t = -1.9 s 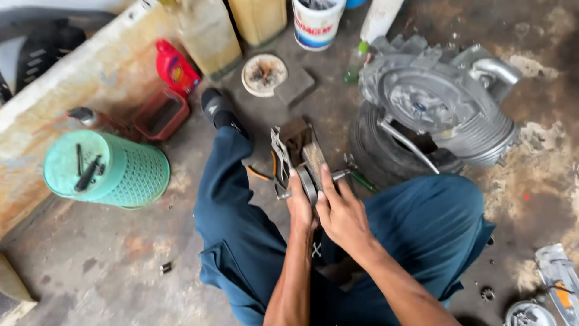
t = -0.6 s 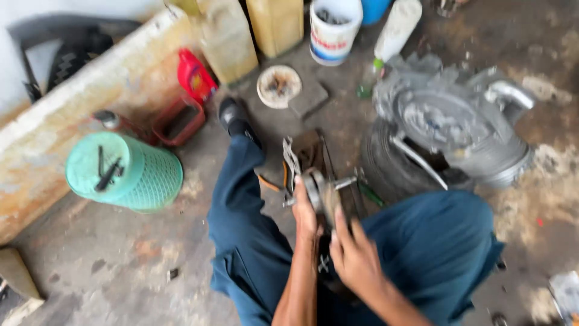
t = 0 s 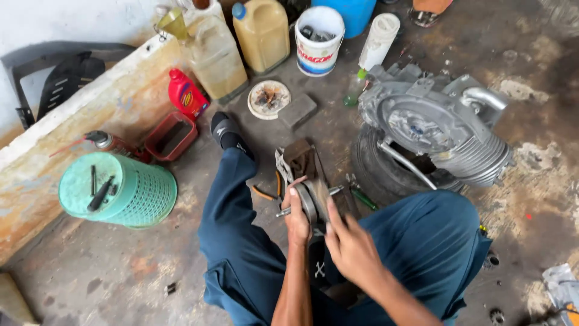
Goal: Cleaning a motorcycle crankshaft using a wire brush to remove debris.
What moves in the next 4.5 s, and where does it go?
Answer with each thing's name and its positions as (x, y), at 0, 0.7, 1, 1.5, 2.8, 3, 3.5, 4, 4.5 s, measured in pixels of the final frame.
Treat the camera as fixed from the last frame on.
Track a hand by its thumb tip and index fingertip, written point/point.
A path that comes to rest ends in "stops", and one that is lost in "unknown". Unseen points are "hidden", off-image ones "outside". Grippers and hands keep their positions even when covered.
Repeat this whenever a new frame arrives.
metal crankshaft: (310, 202) (313, 208) (296, 200) (300, 196) (300, 200) (301, 204) (300, 207) (305, 206) (305, 203)
wooden-handled wire brush: (327, 206) (383, 196) (363, 195) (336, 206) (319, 218) (320, 212) (314, 195) (354, 176) (319, 178)
left hand: (293, 191)/(306, 180) (293, 194)/(304, 180) (277, 193)/(295, 176) (280, 193)/(291, 178) (281, 192)/(291, 183) (283, 193)/(293, 183) (285, 195)/(296, 186) (286, 197)/(299, 182) (290, 191)/(298, 181)
right hand: (329, 232)/(329, 201) (367, 213)/(375, 180) (362, 215)/(368, 185) (335, 222)/(335, 192) (324, 244)/(319, 214) (322, 240)/(321, 208) (321, 224)/(316, 192) (354, 187)/(355, 156) (305, 207)/(314, 158)

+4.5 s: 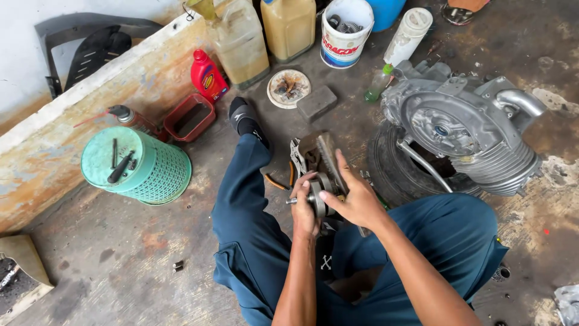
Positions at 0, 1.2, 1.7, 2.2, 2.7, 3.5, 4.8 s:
wooden-handled wire brush: (337, 172) (334, 186) (333, 181) (332, 183) (342, 198) (346, 195) (340, 195)
right hand: (320, 199)/(334, 152) (336, 211)/(337, 180) (335, 205)/(334, 175) (337, 206)/(335, 176) (344, 221)/(345, 192) (350, 216)/(345, 188) (342, 224)/(341, 196)

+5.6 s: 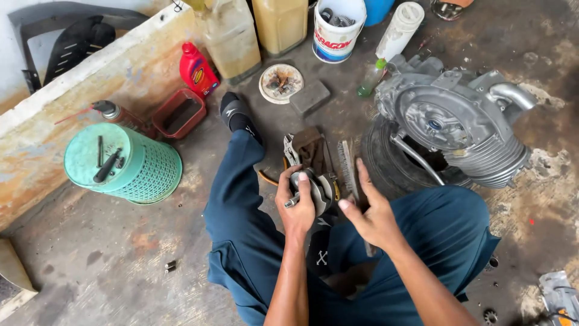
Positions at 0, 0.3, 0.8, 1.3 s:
metal crankshaft: (313, 191) (316, 191) (332, 198) (328, 194)
wooden-handled wire brush: (353, 183) (354, 178) (365, 158) (360, 177)
left hand: (303, 179)/(301, 167) (321, 190)/(303, 167) (347, 210)/(328, 178) (323, 200)/(315, 177)
right hand: (344, 204)/(358, 163) (330, 203)/(357, 154) (348, 180)/(367, 128) (361, 193)/(359, 158)

